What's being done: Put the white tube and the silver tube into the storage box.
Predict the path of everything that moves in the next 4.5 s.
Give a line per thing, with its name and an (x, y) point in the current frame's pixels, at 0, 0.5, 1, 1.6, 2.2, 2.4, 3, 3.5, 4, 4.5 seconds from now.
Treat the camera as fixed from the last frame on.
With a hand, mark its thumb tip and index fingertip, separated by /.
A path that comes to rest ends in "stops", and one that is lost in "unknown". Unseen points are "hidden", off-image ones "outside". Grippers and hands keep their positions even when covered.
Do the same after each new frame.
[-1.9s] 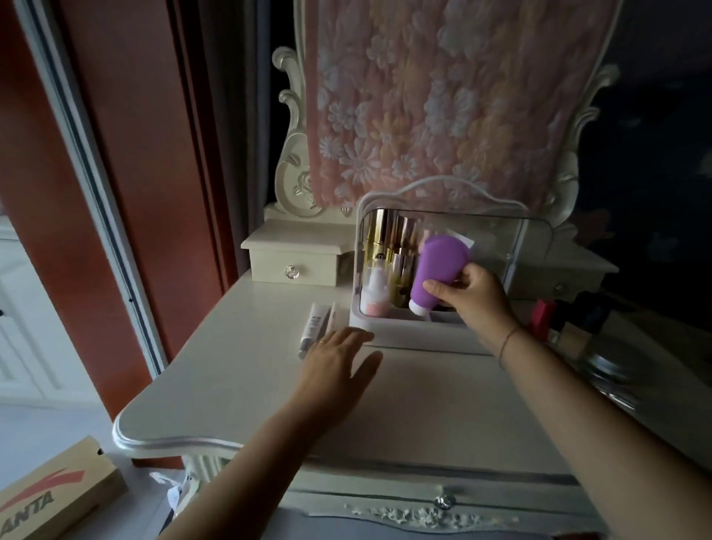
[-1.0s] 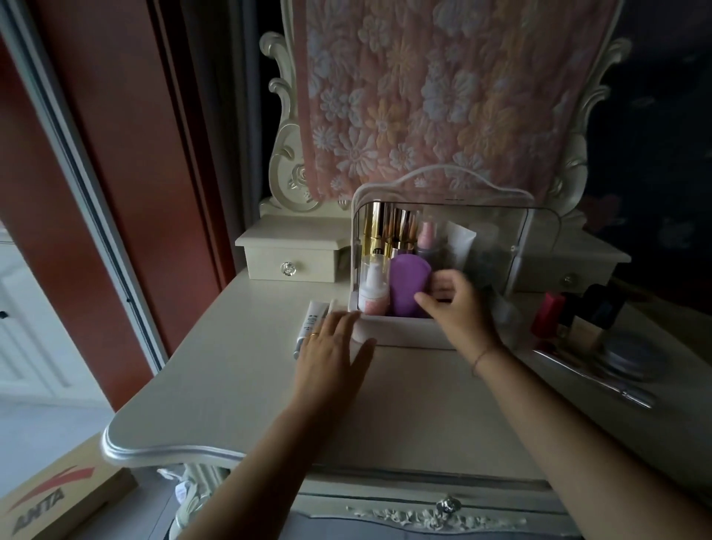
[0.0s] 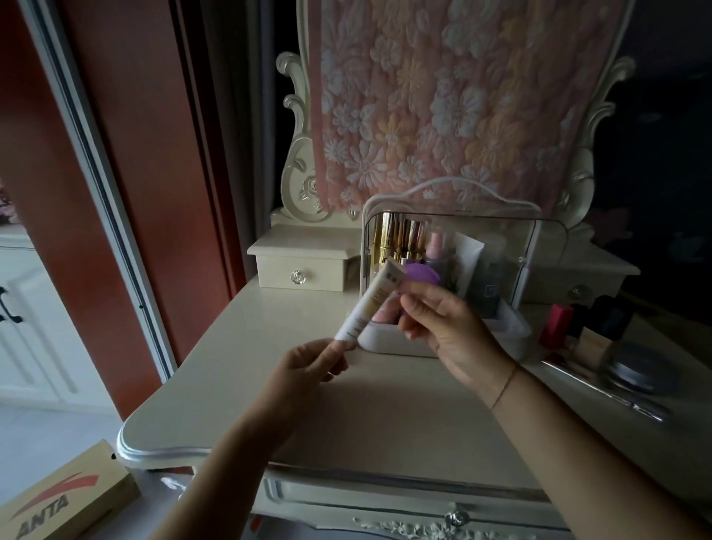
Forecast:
white tube with silver cap: (369, 303) (426, 240) (426, 226) (398, 241) (378, 239) stops
slim beige cosmetic stick: (349, 301) (349, 301) (349, 301) (349, 301) (349, 301) (349, 301) (341, 308) (377, 326) (410, 347) (486, 292)
left hand: (340, 344)/(358, 349) (351, 321)/(354, 311) (388, 339)/(381, 304) (393, 331)/(386, 298) (387, 333)/(380, 302) (375, 332)/(364, 304) (315, 330)/(320, 333) (336, 349)/(338, 342) (363, 350)/(367, 344) (411, 362)/(404, 339)
right hand: (403, 302)/(389, 288) (467, 235)/(460, 235) (456, 217)/(446, 218) (405, 229)/(403, 232) (393, 233)/(395, 232) (404, 226)/(404, 225) (406, 322)/(409, 325) (397, 314)/(389, 313) (431, 343)/(430, 337) (485, 251)/(486, 254)

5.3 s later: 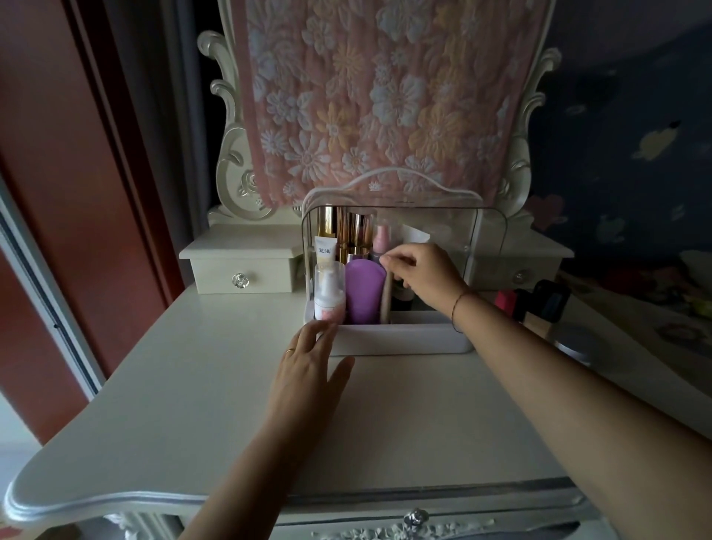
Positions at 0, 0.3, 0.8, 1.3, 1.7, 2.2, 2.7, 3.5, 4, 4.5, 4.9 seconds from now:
silver tube: (535, 377) (535, 377) (535, 377) (559, 384) (529, 357) (440, 246) (399, 228) (351, 237) (341, 248) (335, 251) (332, 248)
left hand: (350, 356)/(337, 317) (346, 355)/(332, 317) (307, 351)/(295, 313) (378, 363)/(364, 321) (366, 374)/(353, 328) (351, 373)/(340, 328) (352, 363)/(339, 318) (347, 358)/(335, 313) (353, 359)/(338, 307) (352, 357)/(334, 306) (343, 357)/(327, 305)
right hand: (383, 255)/(380, 258) (384, 251)/(384, 258) (466, 335)/(472, 327) (546, 381)/(562, 394) (477, 355)/(478, 353) (444, 249)/(434, 252) (419, 229)/(414, 237) (362, 231)/(363, 229) (357, 229)/(352, 228) (352, 226)/(347, 228) (376, 234)/(371, 234)

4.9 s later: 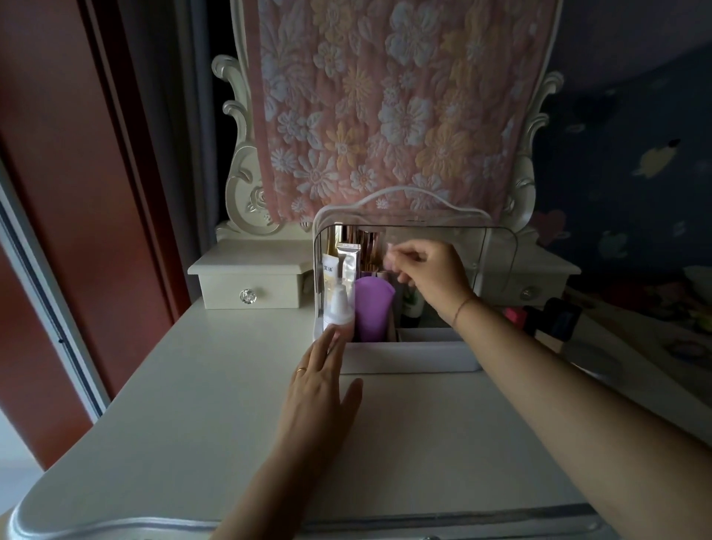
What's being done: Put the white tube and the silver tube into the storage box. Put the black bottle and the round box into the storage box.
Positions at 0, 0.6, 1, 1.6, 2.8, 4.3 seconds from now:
slim beige cosmetic stick: (392, 325) (392, 325) (396, 306) (401, 307) (414, 314) (414, 314)
black-capped foundation bottle: (554, 327) (554, 327) (554, 327) (554, 327) (550, 330) (421, 302)
left hand: (361, 377)/(345, 324) (367, 384)/(351, 330) (357, 378)/(345, 328) (363, 379)/(350, 331) (417, 385)/(407, 336) (421, 384)/(413, 332)
right hand: (393, 253)/(388, 252) (398, 265)/(383, 272) (410, 266)/(396, 273) (415, 261)/(400, 269) (534, 305)/(540, 289) (423, 288)/(426, 275)

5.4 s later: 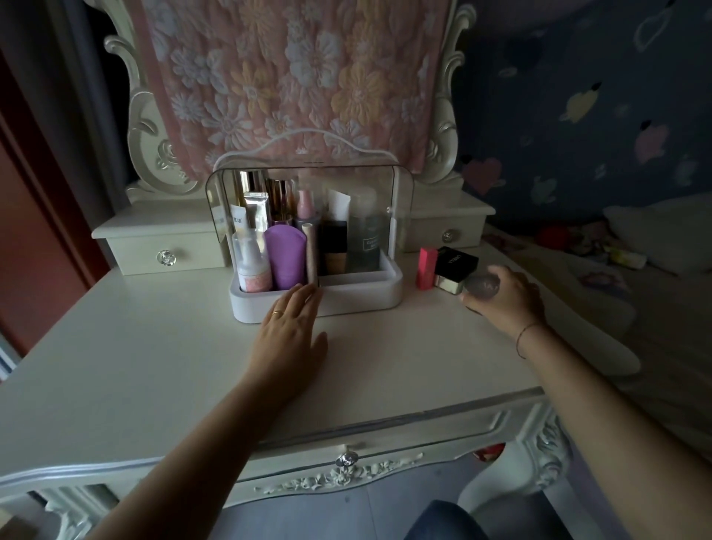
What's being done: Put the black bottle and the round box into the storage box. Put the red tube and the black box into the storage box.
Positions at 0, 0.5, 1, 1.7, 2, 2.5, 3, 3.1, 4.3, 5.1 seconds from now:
round silver powder box: (483, 287) (384, 269) (365, 248) (339, 255) (343, 265) (344, 248) (339, 246) (338, 244) (347, 250) (347, 250)
right hand: (458, 294)/(488, 265) (357, 278)/(395, 248) (341, 254)/(384, 227) (348, 256)/(357, 240) (359, 265)/(363, 254) (368, 246)/(368, 238) (364, 238)/(374, 229) (365, 238)/(375, 228) (343, 226)/(350, 209) (413, 267)/(419, 252)

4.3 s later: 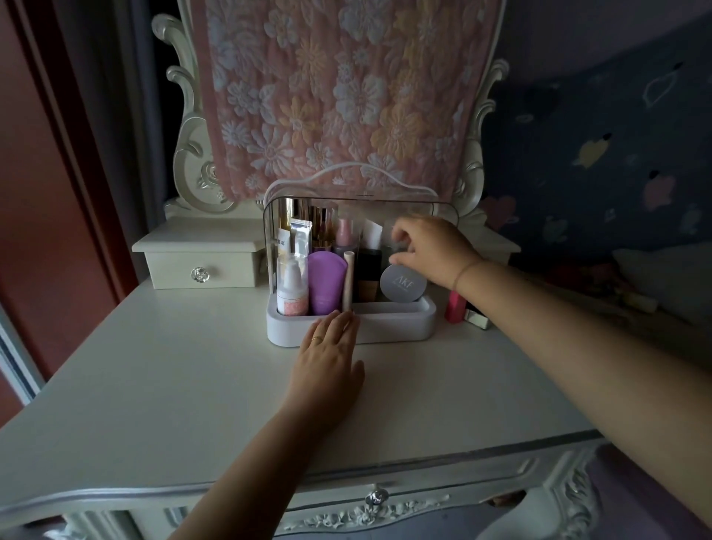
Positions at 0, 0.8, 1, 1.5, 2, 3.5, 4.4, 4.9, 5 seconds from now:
red lipstick tube: (456, 306) (465, 309) (478, 314) (402, 285) (367, 294) (376, 300) stops
square black box: (478, 315) (478, 315) (478, 315) (478, 315) (478, 315) (456, 301) (422, 298) (430, 288) (432, 289)
left hand: (366, 351)/(360, 302) (372, 359)/(367, 310) (377, 353)/(372, 303) (382, 350)/(378, 301) (361, 344)/(356, 298) (369, 350)/(358, 308) (413, 314)/(383, 281) (392, 337)/(375, 299) (393, 340)/(377, 304)
right hand: (392, 258)/(398, 241) (452, 300)/(457, 286) (464, 297)/(469, 289) (400, 275)/(393, 259) (364, 293)/(360, 270) (428, 326)/(459, 279) (405, 306)/(423, 263) (413, 299)/(417, 251) (417, 298)/(419, 251)

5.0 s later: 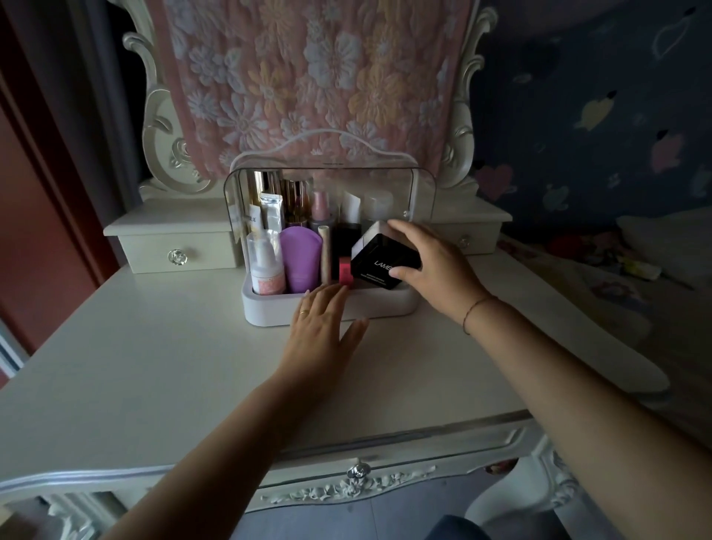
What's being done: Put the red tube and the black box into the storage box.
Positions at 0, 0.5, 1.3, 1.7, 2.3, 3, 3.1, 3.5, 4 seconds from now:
square black box: (384, 256) (377, 252) (352, 264) (350, 275) (350, 285) (358, 260) stops
left hand: (363, 314)/(347, 277) (363, 315)/(347, 279) (358, 311)/(341, 274) (356, 311)/(339, 274) (354, 317)/(341, 284) (227, 223)/(256, 222) (213, 222)/(239, 222) (278, 275)/(261, 244) (275, 290)/(271, 269)
right hand: (390, 268)/(389, 218) (390, 255)/(375, 220) (376, 265)/(363, 233) (384, 270)/(372, 255) (386, 274)/(384, 263) (428, 222)/(423, 212) (419, 226)/(415, 216) (395, 264)/(412, 240) (394, 287)/(411, 257)

